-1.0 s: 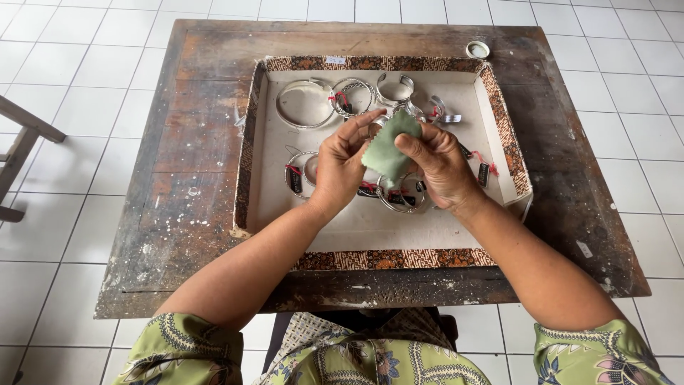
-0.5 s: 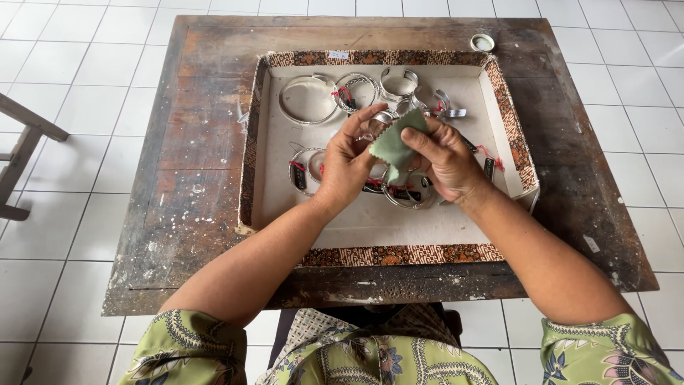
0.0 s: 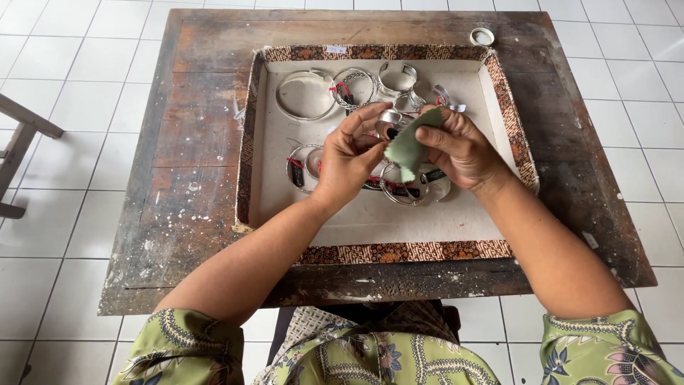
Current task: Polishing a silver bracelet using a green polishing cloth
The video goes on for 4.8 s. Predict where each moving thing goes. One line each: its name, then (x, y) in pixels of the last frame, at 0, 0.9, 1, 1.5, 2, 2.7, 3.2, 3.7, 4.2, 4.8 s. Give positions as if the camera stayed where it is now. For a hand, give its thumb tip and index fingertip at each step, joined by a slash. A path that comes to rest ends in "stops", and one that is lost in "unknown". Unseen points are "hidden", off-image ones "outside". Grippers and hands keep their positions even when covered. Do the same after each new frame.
green polishing cloth: (410, 144) (399, 144) (400, 152) (392, 154) (389, 163) (389, 159) (392, 151) (395, 146) (396, 150) (400, 141)
silver cuff bracelet: (391, 121) (383, 129) (377, 126) (379, 124) (379, 135) (377, 133) (386, 129) (380, 124) (383, 124) hidden
left hand: (395, 145)/(388, 105) (384, 127)/(386, 115) (372, 121)/(377, 115) (370, 126)/(382, 113) (373, 125)/(388, 124) (391, 133)/(397, 131) (387, 139)/(399, 116) (381, 133)/(392, 112) (382, 147)/(389, 139) (387, 123)/(399, 99)
right hand: (420, 133)/(415, 127) (401, 143)/(408, 141) (401, 148)/(405, 145) (395, 144)/(398, 147) (390, 158)/(389, 146) (391, 156)/(389, 148) (391, 148)/(390, 148) (399, 141)/(395, 131) (394, 147)/(391, 138) (393, 138)/(394, 129)

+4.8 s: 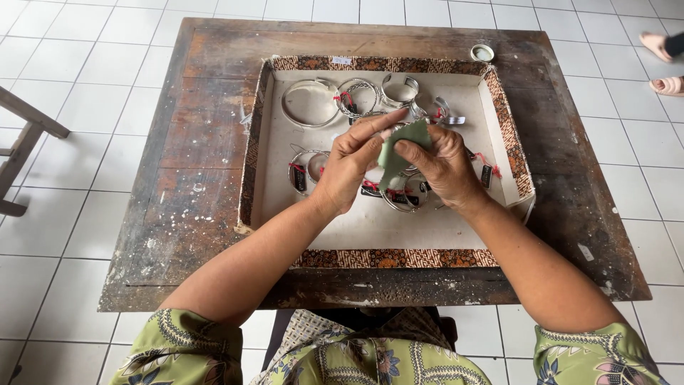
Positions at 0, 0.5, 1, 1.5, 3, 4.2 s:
left hand: (390, 132)/(401, 110) (389, 142)/(401, 113) (378, 126)/(381, 113) (379, 128)/(381, 104) (384, 144)/(393, 120) (366, 117)/(382, 108)
right hand: (395, 147)/(396, 138) (407, 139)/(403, 137) (399, 150)/(400, 126) (411, 141)/(410, 139) (396, 137)/(393, 130) (397, 144)/(393, 135)

